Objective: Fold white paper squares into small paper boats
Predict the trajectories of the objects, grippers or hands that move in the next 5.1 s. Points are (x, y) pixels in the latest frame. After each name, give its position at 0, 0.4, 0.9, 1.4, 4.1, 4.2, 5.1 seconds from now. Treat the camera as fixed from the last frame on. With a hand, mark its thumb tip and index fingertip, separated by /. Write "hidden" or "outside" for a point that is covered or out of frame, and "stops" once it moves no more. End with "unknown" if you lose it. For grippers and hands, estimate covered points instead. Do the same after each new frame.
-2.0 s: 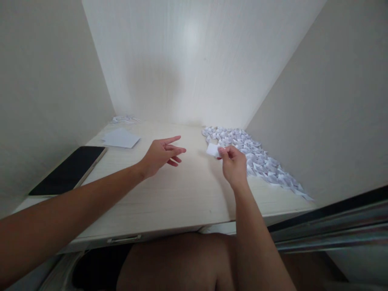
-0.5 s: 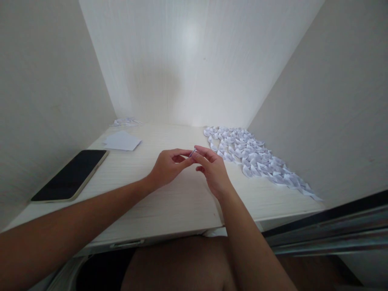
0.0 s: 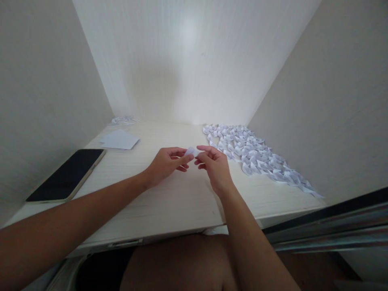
small folded white paper: (193, 153) (186, 173) (185, 172) (190, 172) stops
left hand: (196, 158)/(193, 155) (182, 170)/(186, 165) (183, 167)/(184, 163) (182, 172)/(189, 169) unknown
right hand: (198, 155)/(196, 149) (193, 171)/(192, 171) (190, 173)/(189, 171) (191, 172)/(193, 172) (193, 169)/(191, 173) (192, 169)/(191, 173) (192, 171)/(189, 170)

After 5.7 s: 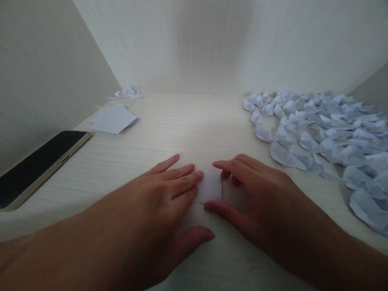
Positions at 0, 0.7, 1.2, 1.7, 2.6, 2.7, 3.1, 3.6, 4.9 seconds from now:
small folded white paper: (210, 187) (217, 198) (216, 205) (215, 207) (215, 207) (215, 208) (216, 208) (214, 208) (215, 213)
left hand: (207, 229)/(209, 192) (213, 227)/(218, 202) (205, 215)/(218, 194) (197, 208)/(215, 199) (205, 219)/(218, 203) (205, 219)/(218, 202) (206, 218)/(215, 198) (206, 219)/(217, 200) (209, 247)/(222, 206)
right hand: (214, 195)/(212, 174) (221, 183)/(212, 169) (228, 185)/(221, 197) (227, 204)/(215, 218) (235, 205)/(216, 219) (241, 206)/(225, 219) (227, 212)/(227, 222) (227, 209)/(228, 224) (224, 220)/(212, 218)

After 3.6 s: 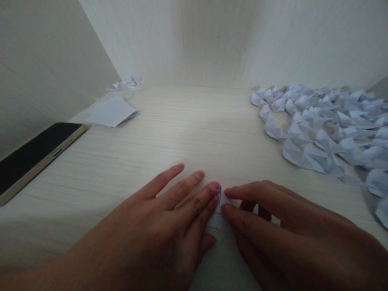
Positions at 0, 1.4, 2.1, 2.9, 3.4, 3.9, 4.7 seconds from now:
small folded white paper: (219, 212) (221, 218) (226, 235) (214, 226) (209, 230) (206, 237) (211, 241)
left hand: (210, 224)/(222, 203) (214, 257)/(228, 210) (222, 251)/(224, 200) (212, 225)/(225, 196) (217, 217)/(218, 195) (207, 225)/(200, 198) (201, 271)/(197, 221)
right hand: (234, 214)/(236, 231) (232, 226)/(217, 222) (256, 290)/(233, 218) (210, 263)/(222, 219) (215, 281)/(226, 238) (209, 286)/(218, 236) (189, 263)/(216, 211)

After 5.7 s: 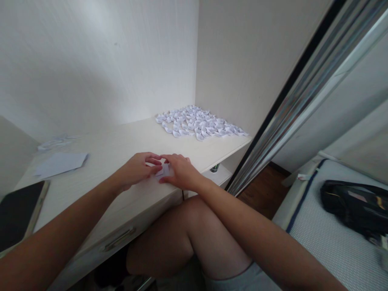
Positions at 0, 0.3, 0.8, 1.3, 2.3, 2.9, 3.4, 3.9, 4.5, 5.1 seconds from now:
small folded white paper: (162, 171) (166, 163) (161, 152) (163, 152) (164, 153) (163, 154) (165, 156) (164, 155) (164, 155) (164, 151)
left hand: (164, 168)/(163, 161) (166, 166)/(163, 163) (166, 154)/(162, 145) (166, 155)/(161, 147) (166, 157)/(160, 150) (166, 156)/(162, 148) (167, 157)/(165, 153) (164, 158)/(164, 150) (165, 156)/(164, 156) (165, 154)/(159, 150)
right hand: (159, 181)/(160, 157) (163, 173)/(164, 147) (166, 156)/(164, 141) (165, 155)/(164, 146) (166, 156)/(165, 148) (164, 157)/(165, 152) (170, 156)/(167, 154) (166, 157)/(164, 153) (165, 155)/(167, 154) (165, 155)/(172, 151)

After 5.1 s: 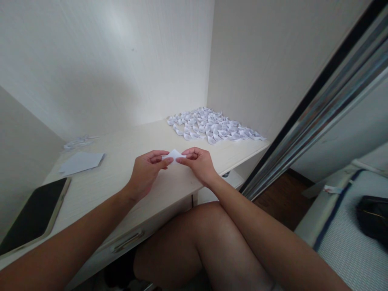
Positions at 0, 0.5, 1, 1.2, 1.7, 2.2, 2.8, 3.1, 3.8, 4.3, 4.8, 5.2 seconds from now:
left hand: (175, 159)/(170, 153) (170, 155)/(164, 154) (172, 154)/(170, 156) (167, 152)/(167, 157) (171, 159)/(172, 163) (168, 157)/(167, 162) (166, 155)/(164, 159) (168, 157)/(166, 161) (170, 156)/(168, 157) (171, 165)/(172, 159) (171, 160)/(170, 158) (172, 159)/(171, 159)
right hand: (175, 159)/(182, 155) (177, 157)/(182, 154) (177, 158)/(177, 162) (177, 158)/(178, 162) (176, 161)/(178, 166) (180, 151)/(181, 158) (183, 152)/(181, 156) (179, 157)/(180, 155) (182, 160)/(187, 158) (184, 158)/(185, 157) (182, 163)/(183, 154) (181, 159)/(181, 156)

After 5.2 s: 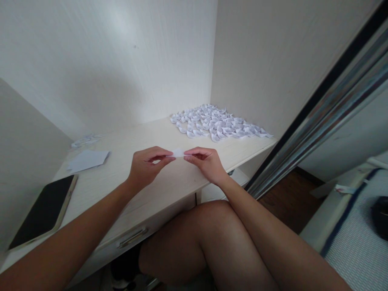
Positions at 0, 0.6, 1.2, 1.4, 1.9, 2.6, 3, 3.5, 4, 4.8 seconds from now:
left hand: (175, 157)/(173, 156) (175, 159)/(177, 157) (175, 154)/(177, 154) (176, 155)/(177, 155) (176, 155)/(175, 153) (175, 152)/(169, 151) (177, 154)/(170, 150) (174, 152)/(166, 148) (174, 153)/(166, 151) (171, 149)/(170, 150)
right hand: (184, 157)/(184, 154) (181, 158)/(182, 158) (185, 152)/(186, 151) (185, 152)/(186, 154) (185, 150)/(187, 153) (178, 155)/(186, 149) (176, 155)/(184, 151) (179, 151)/(184, 153) (181, 153)/(183, 153) (183, 151)/(188, 148)

